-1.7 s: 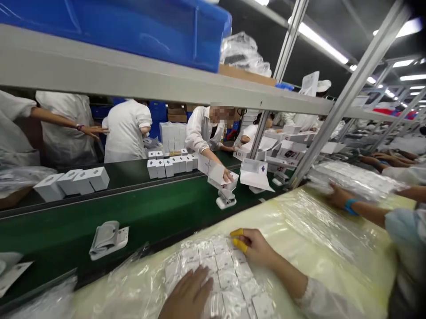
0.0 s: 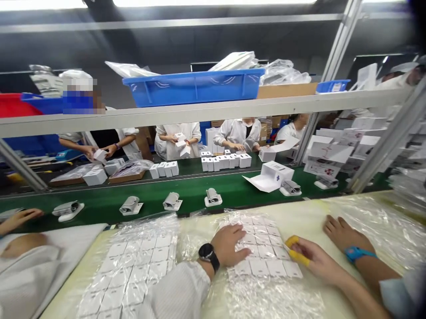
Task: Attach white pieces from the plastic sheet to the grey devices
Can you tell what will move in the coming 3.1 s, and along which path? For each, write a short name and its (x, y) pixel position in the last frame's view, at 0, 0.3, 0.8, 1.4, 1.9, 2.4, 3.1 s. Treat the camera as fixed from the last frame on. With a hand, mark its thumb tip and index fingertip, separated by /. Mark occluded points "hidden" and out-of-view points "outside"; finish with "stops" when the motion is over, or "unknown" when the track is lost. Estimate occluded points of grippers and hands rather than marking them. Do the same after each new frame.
grey device on white base: (172, 201) (172, 201) (172, 201) (172, 201) (172, 201) (211, 193) (222, 192)
small white square piece: (282, 252) (295, 242) (249, 233) (231, 235) (230, 208) (220, 198) hidden
left hand: (250, 254)/(248, 232) (250, 254)/(247, 231) (246, 240)/(250, 231) (221, 231)/(236, 232) (199, 209)/(200, 198) (206, 202)/(207, 189) (218, 204)/(219, 190)
right hand: (286, 249)/(287, 251) (298, 246)/(300, 241) (249, 239)/(255, 243) (234, 248)/(230, 230) (233, 216)/(235, 210) (222, 204)/(224, 201) (227, 199)/(226, 198)

